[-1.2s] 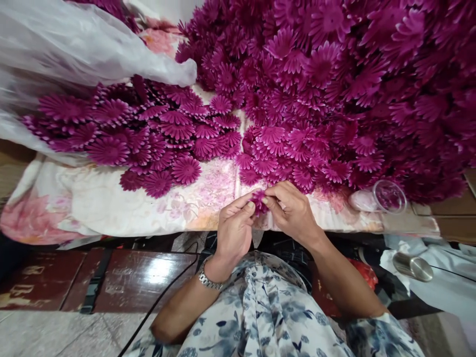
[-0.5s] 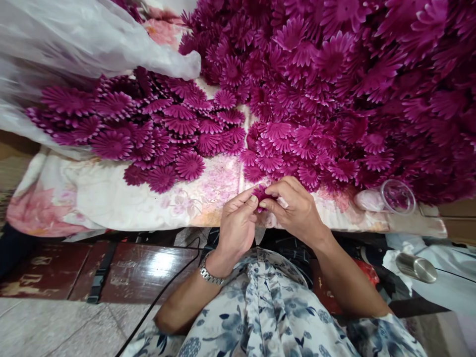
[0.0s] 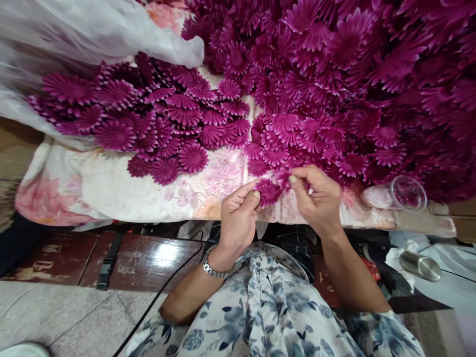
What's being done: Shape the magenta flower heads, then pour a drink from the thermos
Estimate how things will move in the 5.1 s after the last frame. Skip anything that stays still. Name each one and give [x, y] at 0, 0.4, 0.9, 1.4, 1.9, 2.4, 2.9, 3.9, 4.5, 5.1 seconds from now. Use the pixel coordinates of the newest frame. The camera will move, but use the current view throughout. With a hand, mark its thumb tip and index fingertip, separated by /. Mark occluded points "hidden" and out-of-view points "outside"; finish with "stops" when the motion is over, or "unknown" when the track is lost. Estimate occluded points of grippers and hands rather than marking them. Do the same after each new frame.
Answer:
magenta flower head: [266, 191] [266, 189] [268, 195] [270, 193] [269, 190] [271, 192] [274, 196] [287, 196] hidden hidden
magenta flower head: hidden hidden hidden [305, 167] [340, 145] hidden hidden hidden hidden hidden
left hand: [268, 192]/[263, 181] [266, 189]/[261, 186] [272, 194]/[266, 192] [265, 191]/[261, 189] [264, 190]/[259, 187] [266, 191]/[261, 186] [274, 199]/[266, 189] [281, 205]/[288, 200] [266, 149]/[268, 152] [299, 122]/[298, 118]
right hand: [295, 176]/[288, 176] [306, 168]/[310, 155] [277, 192]/[276, 198] [314, 171]/[311, 168] [345, 148]/[347, 142] [336, 160]/[332, 150] [274, 202]/[272, 180] [280, 202]/[277, 175] [351, 151]/[349, 135] [342, 137]/[339, 126]

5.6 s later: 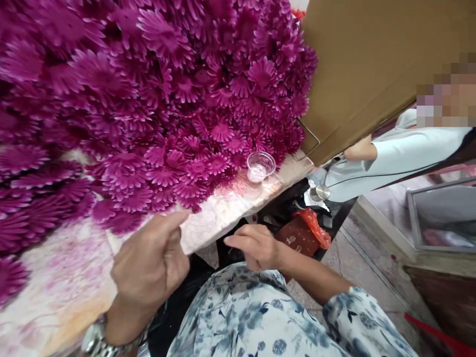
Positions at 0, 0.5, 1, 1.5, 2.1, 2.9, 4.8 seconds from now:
steel thermos cup: [320, 192] [321, 194] [326, 189] [337, 203] [273, 227] [224, 193] [232, 189]
right hand: [244, 242]/[227, 240] [317, 196]/[322, 188] [320, 193]/[329, 182] [349, 205]/[337, 199] [294, 234]/[272, 210] [324, 196]/[328, 191] unknown

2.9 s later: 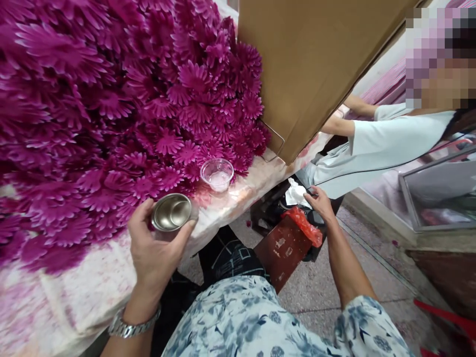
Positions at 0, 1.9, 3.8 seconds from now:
steel thermos cup: [172, 213] [187, 206] [187, 206]
crumpled white tissue: [297, 194] hidden [297, 247]
dark blue thermos: [277, 210] [277, 210] [288, 201]
left hand: [189, 220]/[150, 195] [213, 265]/[231, 251] [228, 251]/[240, 246]

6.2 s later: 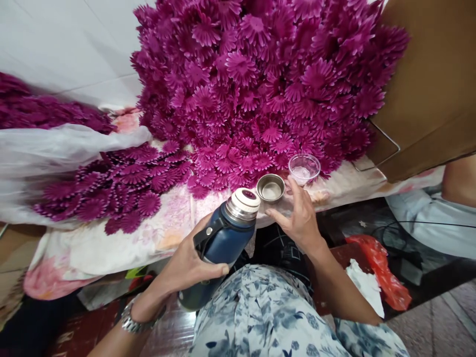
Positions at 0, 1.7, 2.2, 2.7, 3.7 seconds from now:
steel thermos cup: [271, 188] [258, 202] [253, 208] [255, 225] [260, 242]
dark blue thermos: [219, 248] [196, 278] [193, 288] [190, 300] hidden
left hand: [231, 261]/[221, 212] [220, 274]/[221, 230] unknown
right hand: [269, 208]/[288, 177] [258, 212]/[263, 183] [252, 219]/[259, 190] [252, 236]/[259, 207] [258, 255]/[268, 227]

